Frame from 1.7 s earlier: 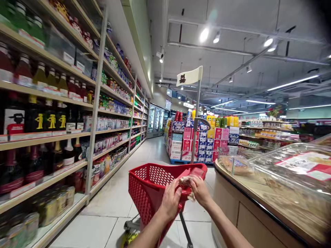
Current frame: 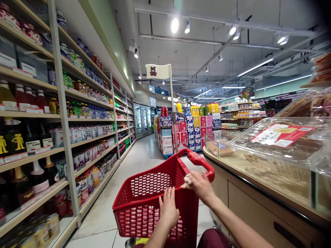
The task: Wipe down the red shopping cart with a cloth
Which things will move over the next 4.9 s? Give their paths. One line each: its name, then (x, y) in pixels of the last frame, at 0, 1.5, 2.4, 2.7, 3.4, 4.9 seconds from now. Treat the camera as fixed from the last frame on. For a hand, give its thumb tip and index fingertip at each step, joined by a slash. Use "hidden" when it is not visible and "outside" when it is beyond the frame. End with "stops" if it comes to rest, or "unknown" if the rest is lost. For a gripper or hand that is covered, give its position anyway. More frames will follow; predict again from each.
small off-white cloth: (187, 182) (178, 183) (194, 196) (192, 199) (183, 179) (172, 189)
left hand: (175, 213)/(173, 189) (162, 216)/(162, 192) (160, 216)/(162, 192) (161, 216)/(162, 193) (162, 216)/(162, 193) (151, 216)/(150, 196)
right hand: (191, 181)/(187, 177) (185, 184)/(180, 179) (199, 197)/(194, 192) (196, 200)/(192, 195) (186, 185)/(184, 182) (178, 188)/(174, 182)

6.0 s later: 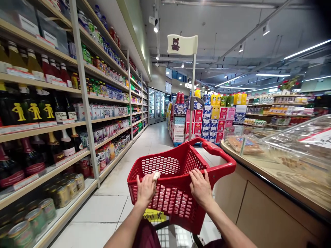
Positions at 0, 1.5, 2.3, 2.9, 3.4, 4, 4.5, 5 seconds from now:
small off-white cloth: (156, 176) (155, 180) (154, 178) (165, 179) (157, 177) (149, 179) (160, 180) (148, 177)
left hand: (157, 180)/(159, 174) (149, 183)/(154, 177) (150, 183)/(154, 177) (159, 183)/(164, 178) (152, 181)/(157, 177) (148, 179)/(151, 175) (157, 185)/(160, 180) (148, 182)/(151, 177)
right hand: (192, 181)/(188, 173) (196, 186)/(189, 176) (188, 186)/(184, 178) (189, 187)/(184, 177) (189, 189)/(184, 178) (189, 189)/(184, 177) (189, 189)/(184, 178) (188, 185)/(184, 176)

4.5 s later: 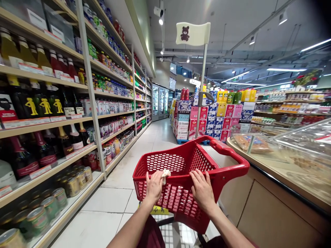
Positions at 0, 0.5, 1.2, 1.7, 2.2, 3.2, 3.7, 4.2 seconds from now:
small off-white cloth: (165, 175) (153, 172) (146, 172) (151, 173) (149, 179) (168, 173) (177, 172) (172, 174)
left hand: (162, 180)/(166, 175) (153, 176)/(156, 171) (142, 177)/(147, 169) (147, 179)/(152, 169) (155, 180)/(161, 170) (168, 181)/(174, 170) (169, 180)/(176, 170) (166, 178)/(172, 169)
right hand: (194, 185)/(190, 173) (193, 180)/(189, 172) (196, 177)/(191, 170) (194, 178)/(190, 171) (192, 179)/(189, 171) (195, 179)/(191, 171) stops

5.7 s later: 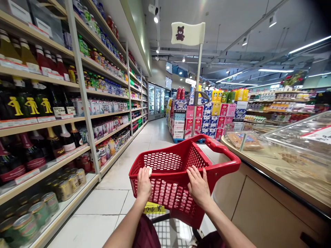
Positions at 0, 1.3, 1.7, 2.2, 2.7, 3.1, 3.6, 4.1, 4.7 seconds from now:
red shopping cart: (176, 178) (179, 179) (179, 179) (179, 179) (180, 179) (188, 178) (189, 177) (185, 178) (184, 177)
small off-white cloth: (150, 172) (161, 173) (177, 173) (199, 179) (200, 177) (220, 169) (214, 170) (191, 174) (227, 159)
left hand: (148, 178)/(153, 168) (158, 179)/(165, 168) (173, 186)/(173, 167) (157, 189)/(159, 173) (162, 191)/(161, 174) (176, 194)/(173, 175) (174, 192)/(172, 174) (172, 192)/(170, 174) (167, 191)/(167, 174)
right hand: (191, 181)/(186, 170) (193, 182)/(188, 171) (182, 177)/(180, 168) (198, 172)/(193, 168) (200, 172)/(196, 169) (221, 164)/(219, 160) (219, 170)/(210, 165) (198, 174)/(190, 170) (229, 164)/(222, 157)

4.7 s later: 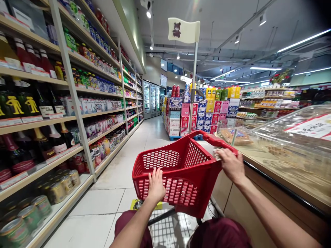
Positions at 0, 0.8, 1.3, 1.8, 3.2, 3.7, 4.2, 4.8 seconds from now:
small off-white cloth: (217, 154) (196, 166) (200, 163) (220, 156) (216, 158) (220, 161) (210, 181) (201, 177)
right hand: (219, 158)/(213, 153) (203, 167)/(195, 163) (207, 166)/(198, 161) (221, 160)/(215, 155) (221, 161)/(215, 155) (228, 175)/(220, 165) (215, 186)/(208, 180) (205, 186)/(199, 177)

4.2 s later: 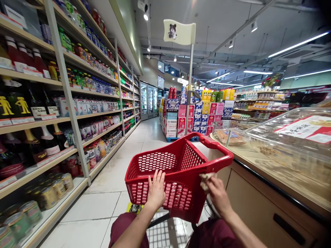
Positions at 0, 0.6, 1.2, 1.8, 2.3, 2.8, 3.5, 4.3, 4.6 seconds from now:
small off-white cloth: (206, 180) (197, 177) (168, 179) (136, 203) (157, 175) (173, 177) (201, 164) (201, 164) (194, 169)
left hand: (160, 191)/(164, 173) (160, 191)/(164, 173) (141, 198)/(144, 177) (115, 210)/(117, 189) (132, 198)/(134, 179) (152, 193)/(157, 174) (164, 190)/(166, 172) stops
right hand: (210, 186)/(204, 180) (200, 186)/(195, 177) (170, 190)/(166, 185) (134, 207)/(131, 203) (159, 191)/(156, 185) (173, 188)/(170, 182) (204, 179)/(199, 173) (209, 166)/(202, 160) (202, 169)/(195, 164)

